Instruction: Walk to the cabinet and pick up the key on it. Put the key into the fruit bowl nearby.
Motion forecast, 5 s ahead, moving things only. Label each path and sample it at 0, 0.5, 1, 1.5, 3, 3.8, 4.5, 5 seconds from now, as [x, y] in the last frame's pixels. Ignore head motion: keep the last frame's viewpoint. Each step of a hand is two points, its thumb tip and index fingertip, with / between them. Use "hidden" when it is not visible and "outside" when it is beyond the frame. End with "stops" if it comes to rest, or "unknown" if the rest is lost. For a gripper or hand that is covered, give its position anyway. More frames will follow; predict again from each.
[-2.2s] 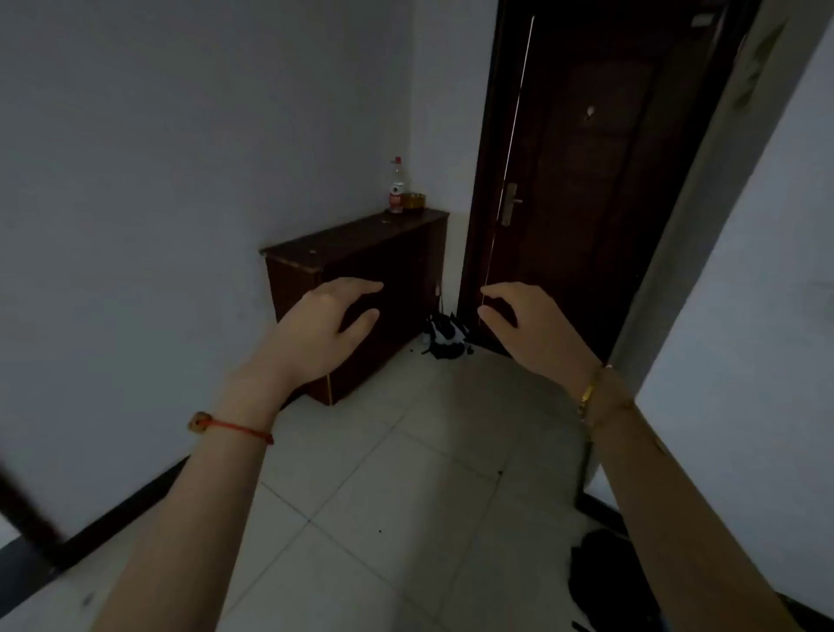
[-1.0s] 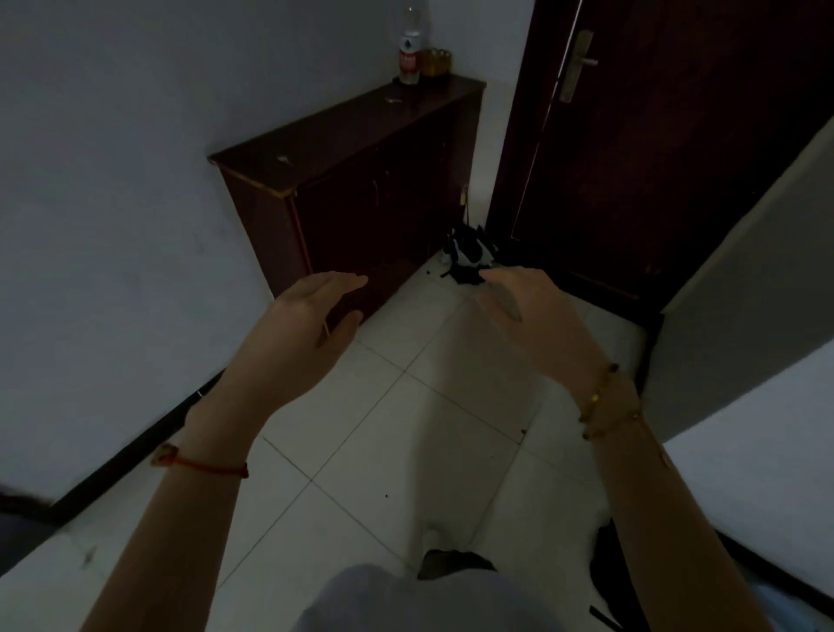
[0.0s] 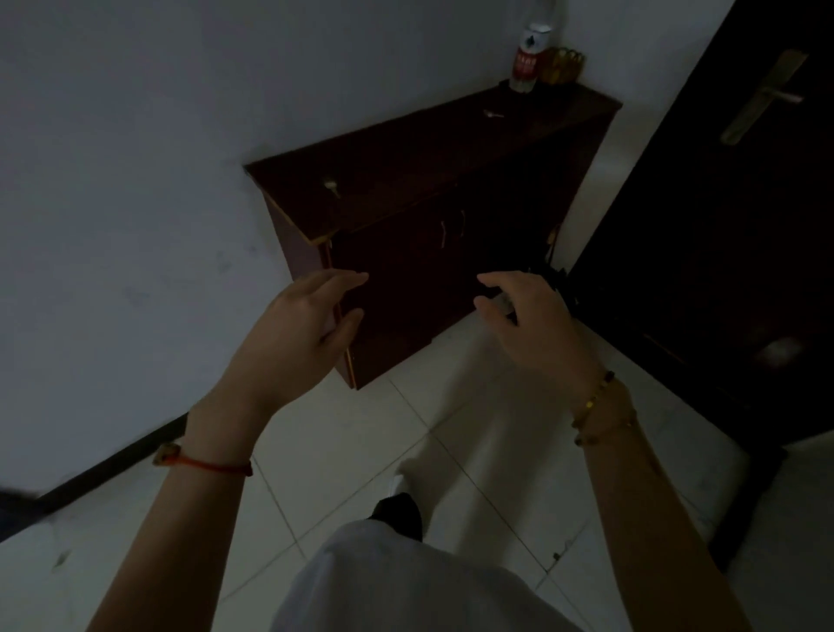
brass key: [332, 188] [332, 188] [332, 188] [332, 188] [326, 173] [350, 132] [457, 125] [561, 123]
left hand: [358, 313]/[364, 276] [349, 194]/[353, 172] [318, 177]/[316, 160] [310, 148]/[304, 135] [330, 184]/[326, 184] [353, 139]/[354, 142] [453, 132]/[456, 131] [560, 130]/[559, 133]
right hand: [480, 298]/[480, 277] [431, 177]/[434, 169] [382, 148]/[381, 143] [350, 118]/[344, 115] [320, 157]/[322, 159] [353, 120]/[352, 124] [463, 116]/[464, 118] [570, 112]/[570, 115]

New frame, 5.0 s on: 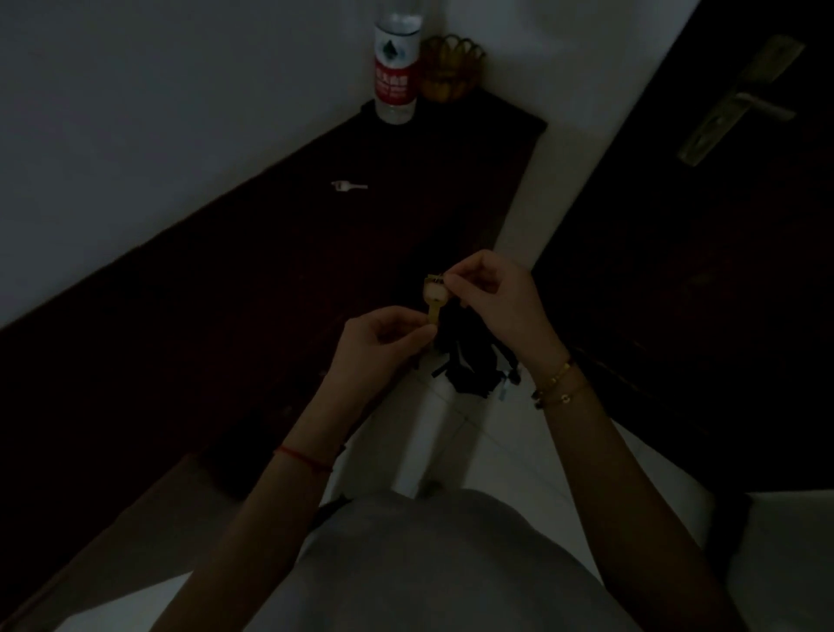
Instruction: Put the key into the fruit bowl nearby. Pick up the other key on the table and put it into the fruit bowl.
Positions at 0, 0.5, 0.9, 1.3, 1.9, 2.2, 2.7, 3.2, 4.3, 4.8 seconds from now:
brass key: [435, 296] [499, 238] [495, 150] [482, 109] [477, 44] [464, 23] [442, 53] [443, 69] hidden hidden
left hand: [431, 330]/[432, 325] [496, 265]/[496, 264] [495, 169]/[494, 172] [483, 127]/[481, 130] [479, 60]/[475, 61] [469, 36]/[462, 40] [446, 51]/[443, 56] [441, 62]/[441, 60] [406, 90]/[405, 81] [325, 160]/[322, 149]
right hand: [447, 277]/[449, 276] [509, 226]/[507, 227] [502, 140]/[503, 138] [488, 102]/[489, 100] [479, 42]/[479, 41] [464, 24]/[464, 23] [442, 57]/[441, 58] [444, 51]/[441, 57] [451, 62]/[444, 61] [382, 134]/[373, 129]

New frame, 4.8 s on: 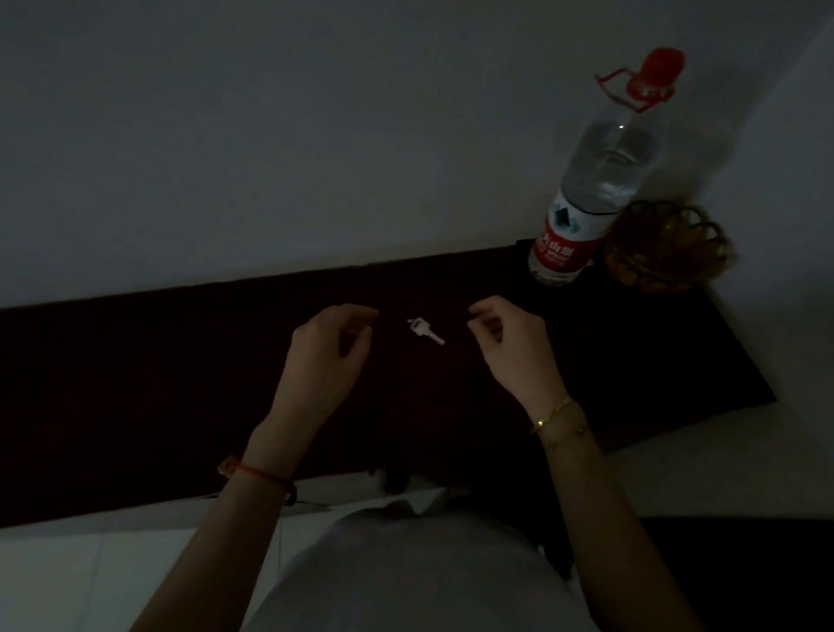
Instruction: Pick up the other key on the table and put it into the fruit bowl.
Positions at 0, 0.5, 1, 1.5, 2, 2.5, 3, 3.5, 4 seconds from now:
silver key with ring: [425, 330] [425, 330] [402, 320] [375, 308] [409, 317] [513, 331] [655, 309] [696, 259] [661, 255]
left hand: [366, 331]/[376, 314] [298, 343]/[310, 326] [313, 345]/[325, 330] [362, 334]/[365, 324] [397, 342]/[412, 343] [499, 354]/[513, 353] [658, 328]/[676, 323] [704, 274]/[704, 265] [678, 251]/[678, 244]
right hand: [472, 322]/[469, 308] [405, 322]/[408, 313] [410, 316]/[412, 318] [373, 287]/[381, 289] [407, 299]/[411, 302] [524, 314]/[524, 318] [685, 291]/[676, 294] [724, 240]/[718, 245] [682, 234]/[684, 238]

